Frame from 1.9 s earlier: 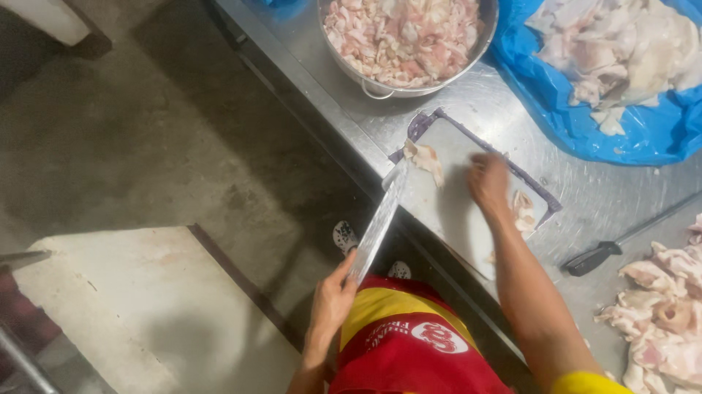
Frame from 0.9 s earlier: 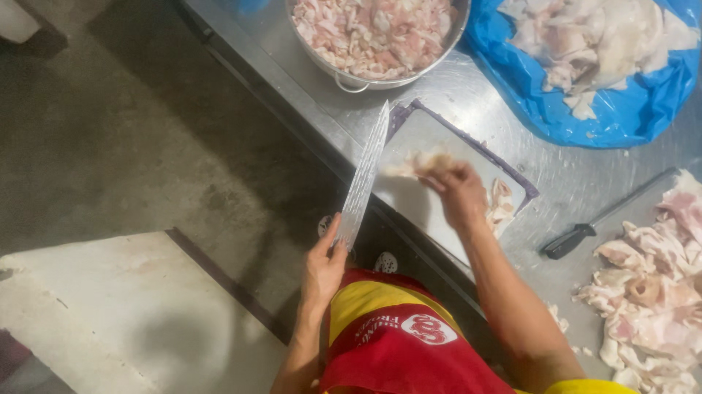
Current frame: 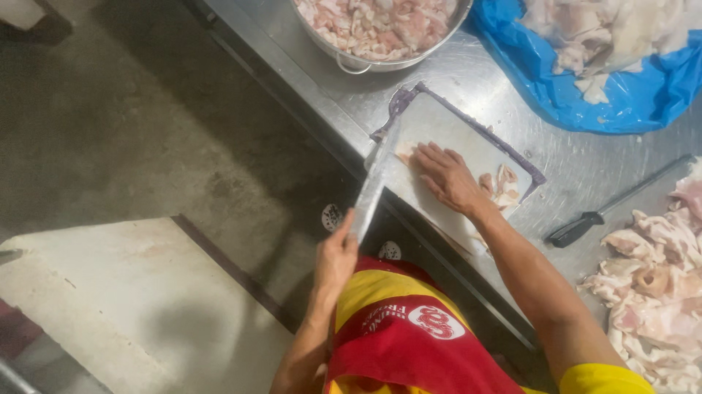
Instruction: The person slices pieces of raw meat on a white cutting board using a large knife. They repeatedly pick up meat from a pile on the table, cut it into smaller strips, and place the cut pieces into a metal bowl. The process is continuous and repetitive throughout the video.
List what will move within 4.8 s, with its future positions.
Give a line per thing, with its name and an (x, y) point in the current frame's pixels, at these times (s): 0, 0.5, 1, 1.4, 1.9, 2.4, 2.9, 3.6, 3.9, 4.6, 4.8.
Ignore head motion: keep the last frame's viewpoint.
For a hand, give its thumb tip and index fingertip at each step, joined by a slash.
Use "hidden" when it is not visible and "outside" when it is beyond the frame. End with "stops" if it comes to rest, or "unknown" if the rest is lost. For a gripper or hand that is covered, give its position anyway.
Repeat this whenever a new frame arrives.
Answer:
large kitchen knife: (374, 186) (400, 157) (400, 176) (409, 173) (405, 198) (401, 244) (405, 213) (417, 229) (412, 233) (383, 176) (374, 168)
pale strip of meat skin: (408, 156) (388, 144) (391, 145) (395, 144) (398, 147) (413, 161) (421, 162) (446, 173) stops
bunch of fatty meat trimmings: (501, 189) (501, 189) (501, 189) (501, 189) (501, 189) (501, 189) (501, 189) (504, 199) (499, 236) (497, 65) (496, 1)
left hand: (351, 228)/(348, 202) (381, 203)/(380, 180) (381, 220)/(379, 198) (396, 198)/(395, 177) (391, 221)/(391, 199) (368, 286)/(373, 258) (376, 253)/(378, 227) (382, 270)/(385, 244) (375, 275)/(377, 252) (343, 218)/(347, 194) (338, 209)/(341, 185)
right hand: (426, 181)/(417, 154) (408, 193)/(413, 156) (406, 189)/(414, 152) (420, 149)/(434, 117) (413, 132)/(442, 107) (439, 165)/(462, 135) (443, 186)/(446, 181) (487, 177)/(488, 170) (479, 250)/(474, 223) (630, 124)/(679, 95) (458, 121)/(483, 69)

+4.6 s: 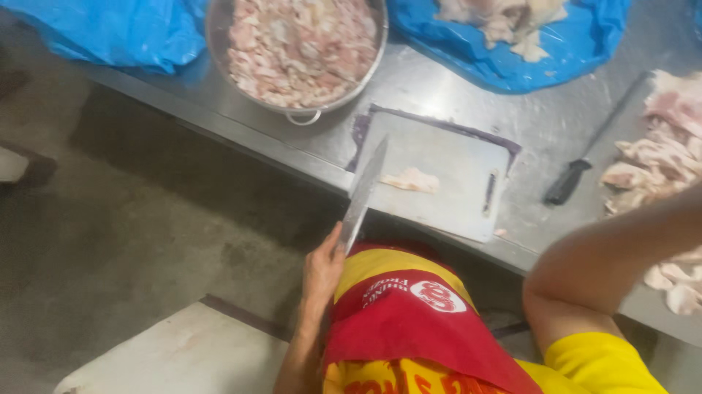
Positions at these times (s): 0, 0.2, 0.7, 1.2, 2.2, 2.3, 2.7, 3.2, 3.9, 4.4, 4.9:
large kitchen knife: (363, 197) (353, 192) (350, 199) (365, 185) (387, 192) (385, 195) (358, 201) (381, 197) (392, 203) (406, 176) (425, 152)
pale strip of meat skin: (411, 181) (411, 181) (423, 191) (472, 147) hidden hidden hidden hidden hidden hidden hidden
bunch of fatty meat trimmings: (420, 77) (401, 27) hidden hidden hidden hidden hidden hidden hidden hidden hidden
curled piece of meat skin: hidden hidden hidden hidden hidden hidden (609, 190) (499, 175) (427, 154) (427, 158) (415, 147)
left hand: (340, 247)/(337, 224) (333, 240)/(330, 217) (329, 239)/(327, 216) (342, 227)/(341, 204) (372, 235)/(363, 213) (370, 238)/(362, 216) (343, 244)/(338, 222) (366, 240)/(360, 220) (372, 246)/(368, 223) (388, 218)/(385, 196) (403, 191)/(405, 168)
right hand: (554, 86)/(585, 47) (414, 126)/(419, 75) (416, 184)/(422, 182) (471, 136)/(467, 134) (623, 167)/(625, 153) (617, 166)/(620, 151) (643, 167)/(631, 165) (531, 146)/(503, 149) (444, 186)/(446, 182) (431, 166)/(435, 162) (432, 171)/(436, 168)

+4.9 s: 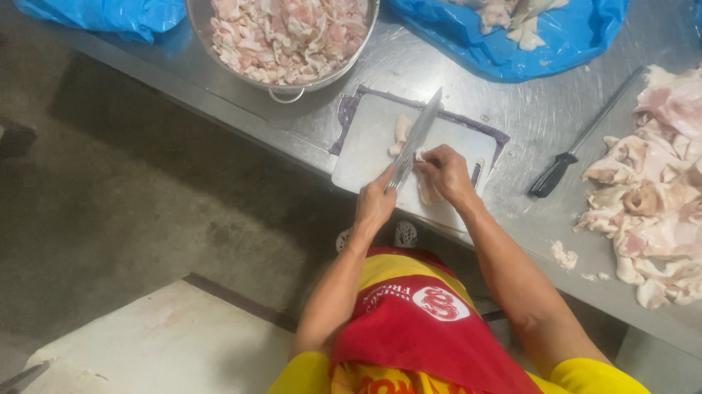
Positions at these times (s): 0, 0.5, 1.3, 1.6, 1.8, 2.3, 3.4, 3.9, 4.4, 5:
large kitchen knife: (412, 144) (393, 186) (402, 236) (371, 230) (356, 216) (363, 212) (368, 203) (385, 188) (390, 221) (376, 250)
curled piece of meat skin: (404, 138) (402, 138) (413, 149) (415, 151) (415, 145) (444, 46) hidden hidden hidden hidden
small pink meat slice: hidden hidden hidden (472, 144) (483, 146) (483, 146) (399, 169) (402, 169) (404, 162) (413, 164)
left hand: (389, 186)/(392, 161) (366, 224)/(371, 201) (375, 261)/(382, 235) (344, 271)/(348, 247) (339, 264)/(338, 239) (349, 260)/(345, 237) (353, 255)/(351, 231) (372, 232)/(368, 209) (371, 260)/(371, 235) (348, 296)/(348, 269)
right hand: (421, 164)/(424, 161) (417, 162)/(423, 159) (430, 159)/(432, 155) (463, 142)/(473, 141) (428, 161)/(440, 168) (463, 46)/(469, 31) (413, 194)/(407, 167) (400, 203)/(403, 168) (398, 198)/(412, 160) (428, 159)/(427, 144)

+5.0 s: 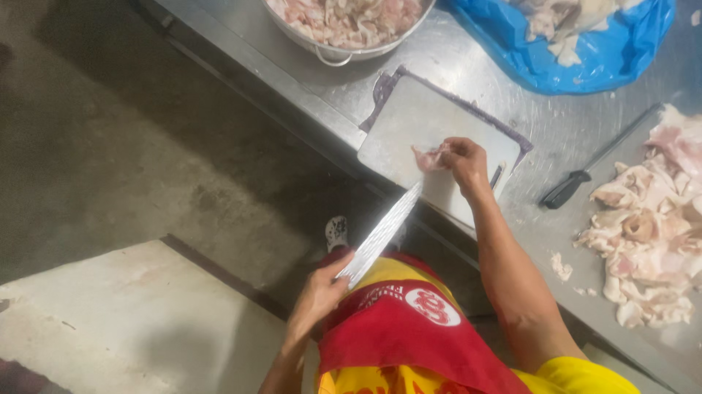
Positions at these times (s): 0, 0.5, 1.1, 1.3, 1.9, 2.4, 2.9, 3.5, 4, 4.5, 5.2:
large kitchen knife: (380, 235) (382, 196) (421, 157) (408, 180) (377, 224) (363, 180) (388, 194) (420, 151) (389, 223) (383, 216) (374, 185)
small pink meat slice: (429, 159) (424, 162) (406, 161) (407, 158) (416, 160) (411, 153) (406, 153) (407, 152) (415, 162) (423, 171) (423, 14)
left hand: (345, 276)/(348, 250) (358, 243)/(358, 217) (396, 199)/(398, 175) (383, 220)/(388, 196) (343, 265)/(348, 238) (343, 231)/(341, 204) (361, 233)/(365, 210) (396, 193)/(400, 169) (361, 254)/(366, 228) (341, 250)/(349, 224) (354, 228)/(353, 202)
right hand: (444, 156)/(445, 141) (434, 186)/(433, 158) (414, 192)/(429, 157) (411, 187)/(429, 155) (438, 165)/(442, 169) (429, 163)/(423, 166) (416, 192)/(423, 159) (416, 191)/(423, 160) (427, 179)/(437, 168) (435, 188)/(448, 187) (446, 52)/(441, 29)

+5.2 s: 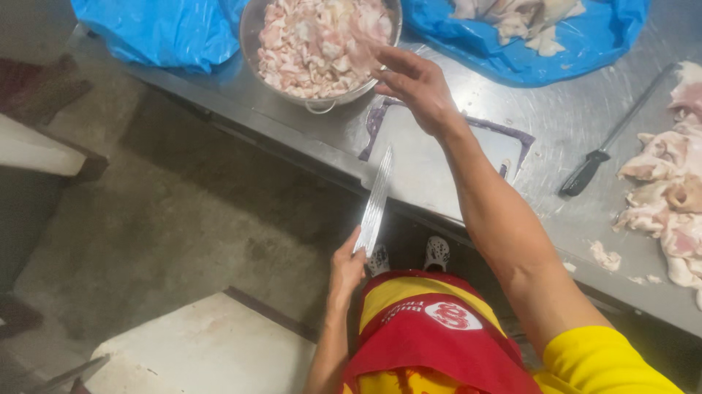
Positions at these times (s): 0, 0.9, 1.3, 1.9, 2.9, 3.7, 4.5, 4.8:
large kitchen knife: (374, 206) (372, 207) (374, 202) (383, 201) (397, 209) (393, 182) (370, 183) (403, 214)
long pink fatty meat strip: hidden hidden hidden (636, 180) (438, 174) (432, 173) (417, 150) (421, 166)
left hand: (362, 249)/(358, 225) (363, 243)/(365, 252) (362, 241)/(365, 249) (370, 242)/(372, 248) (380, 249)/(381, 237) (378, 220)/(380, 208) (364, 236)/(362, 219) (377, 257)/(376, 237)
right hand: (393, 78)/(387, 58) (602, 232)/(603, 228) (620, 185)/(629, 165) (648, 179)/(630, 186) (445, 197)/(443, 191) (437, 183)/(441, 179) (438, 190)/(430, 167) (458, 221)/(457, 201)

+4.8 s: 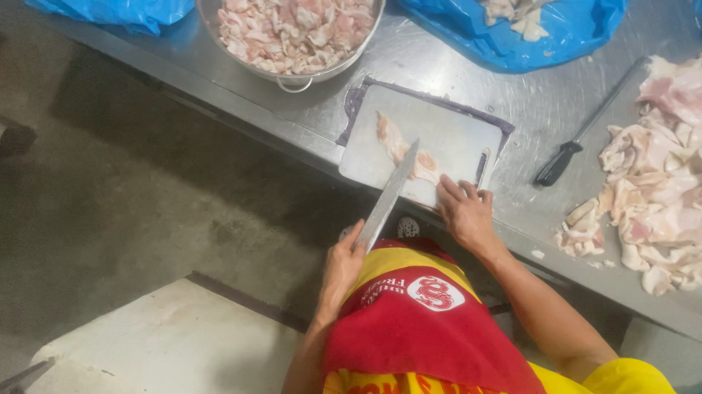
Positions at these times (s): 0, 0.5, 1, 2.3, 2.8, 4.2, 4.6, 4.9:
large kitchen knife: (386, 200) (384, 192) (378, 198) (405, 173) (389, 225) (393, 247) (439, 186) (465, 185)
long pink fatty meat strip: (405, 151) (395, 146) (386, 140) (391, 144) (395, 153) (417, 166) (410, 163) (420, 160)
left hand: (360, 244)/(358, 224) (363, 239)/(362, 215) (356, 245)/(356, 220) (387, 217)/(389, 195) (371, 257)/(372, 233) (356, 284)/(363, 258) (401, 234)/(409, 205) (415, 230)/(433, 198)
right hand: (441, 207)/(440, 188) (427, 183)/(425, 158) (400, 197)/(407, 162) (400, 197)/(411, 160) (411, 172)/(432, 137) (486, 166)/(490, 154) (472, 197)/(472, 189) (485, 189)/(489, 186)

